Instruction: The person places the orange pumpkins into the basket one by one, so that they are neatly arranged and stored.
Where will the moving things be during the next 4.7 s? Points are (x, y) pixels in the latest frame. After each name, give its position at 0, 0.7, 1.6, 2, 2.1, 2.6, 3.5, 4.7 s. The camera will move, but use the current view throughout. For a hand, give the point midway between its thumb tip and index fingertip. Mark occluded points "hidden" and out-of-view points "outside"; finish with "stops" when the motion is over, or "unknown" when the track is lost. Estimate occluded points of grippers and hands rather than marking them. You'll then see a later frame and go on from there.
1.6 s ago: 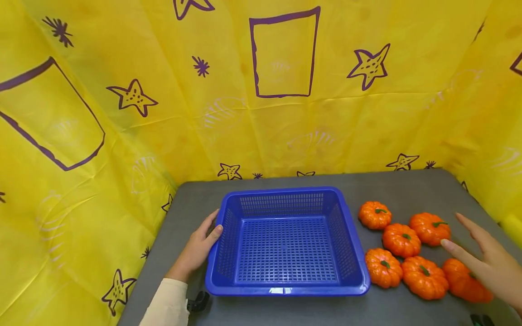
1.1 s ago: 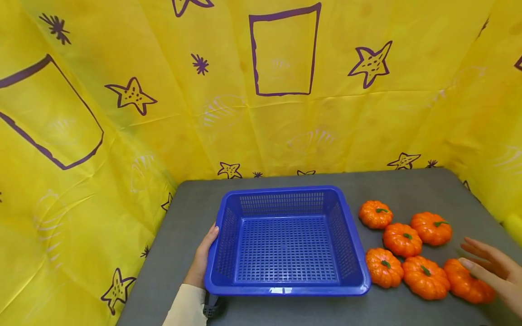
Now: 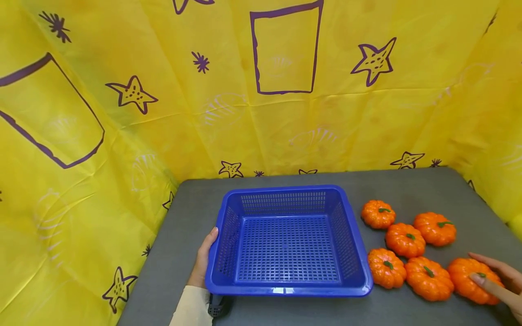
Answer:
orange pumpkin: (475, 281) (475, 269) (448, 246) (439, 241) (432, 238) (403, 237) (362, 232) (340, 229)
right hand: (472, 265) (479, 254) (451, 232) (438, 228) (432, 226) (405, 227) (359, 223) (335, 219)

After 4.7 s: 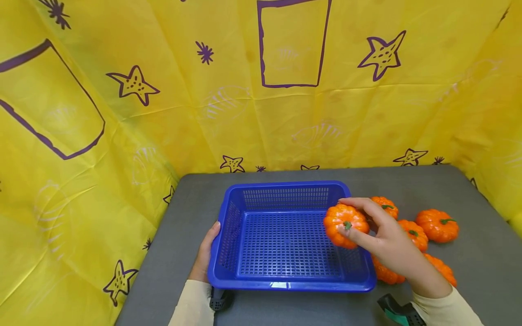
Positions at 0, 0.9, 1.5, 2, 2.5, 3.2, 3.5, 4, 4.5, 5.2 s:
orange pumpkin: (346, 225) (328, 219) (307, 217) (292, 208) (284, 199) (267, 192) (262, 191) (261, 200) (256, 212) (259, 220)
right hand: (340, 216) (321, 211) (299, 208) (284, 199) (275, 189) (258, 181) (254, 181) (252, 192) (248, 205) (252, 214)

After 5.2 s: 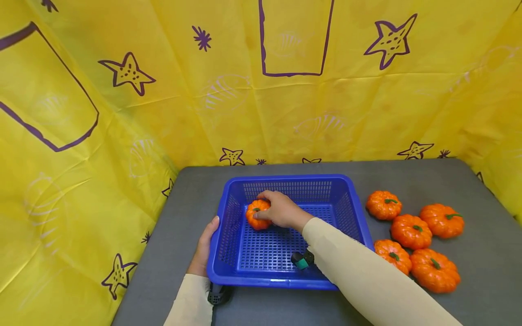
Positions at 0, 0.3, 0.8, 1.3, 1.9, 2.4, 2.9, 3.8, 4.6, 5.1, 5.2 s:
right hand: (252, 208) (251, 207) (251, 203) (253, 195) (259, 178) (272, 170) (292, 170) (316, 171) (344, 178) (363, 181) (368, 182)

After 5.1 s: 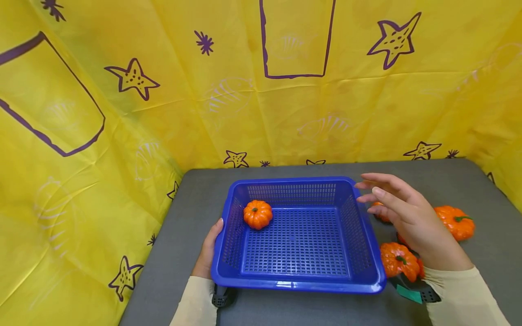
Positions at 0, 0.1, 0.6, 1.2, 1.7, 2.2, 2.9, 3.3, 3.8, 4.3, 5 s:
orange pumpkin: (420, 270) (420, 270) (420, 270) (420, 270) (420, 270) (420, 270) (420, 270) (454, 279) (453, 279) (459, 278) (478, 268)
right hand: (368, 183) (373, 184) (399, 199) (433, 221) (458, 231) (460, 235) (442, 251) (440, 259) (440, 262) (444, 259) (465, 246)

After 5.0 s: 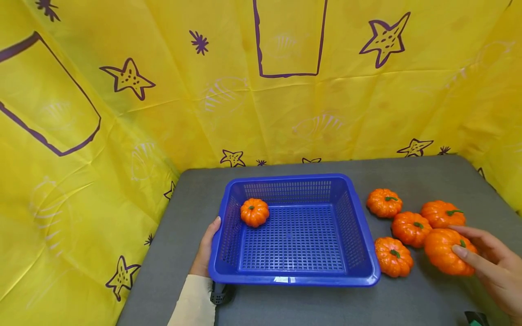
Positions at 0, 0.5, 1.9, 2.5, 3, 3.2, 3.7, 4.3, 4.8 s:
orange pumpkin: (450, 252) (448, 242) (395, 237) (362, 236) (338, 238) (330, 237) (312, 240) (293, 242) (275, 245)
right hand: (455, 239) (456, 230) (398, 227) (361, 226) (335, 228) (327, 227) (306, 230) (285, 233) (265, 236)

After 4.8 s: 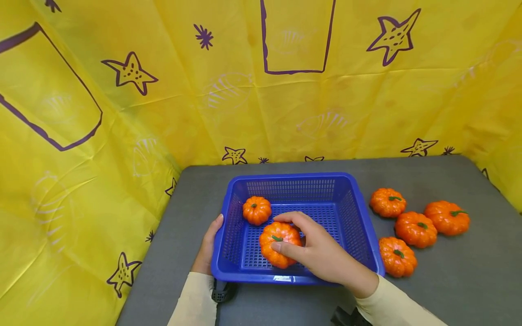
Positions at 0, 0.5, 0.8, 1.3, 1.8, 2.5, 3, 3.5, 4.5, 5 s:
orange pumpkin: (281, 244) (265, 248) (259, 251) (254, 251) stops
right hand: (269, 234) (254, 238) (246, 242) (244, 242) (240, 245) (245, 248) (247, 251) (246, 246) (248, 236) (262, 230)

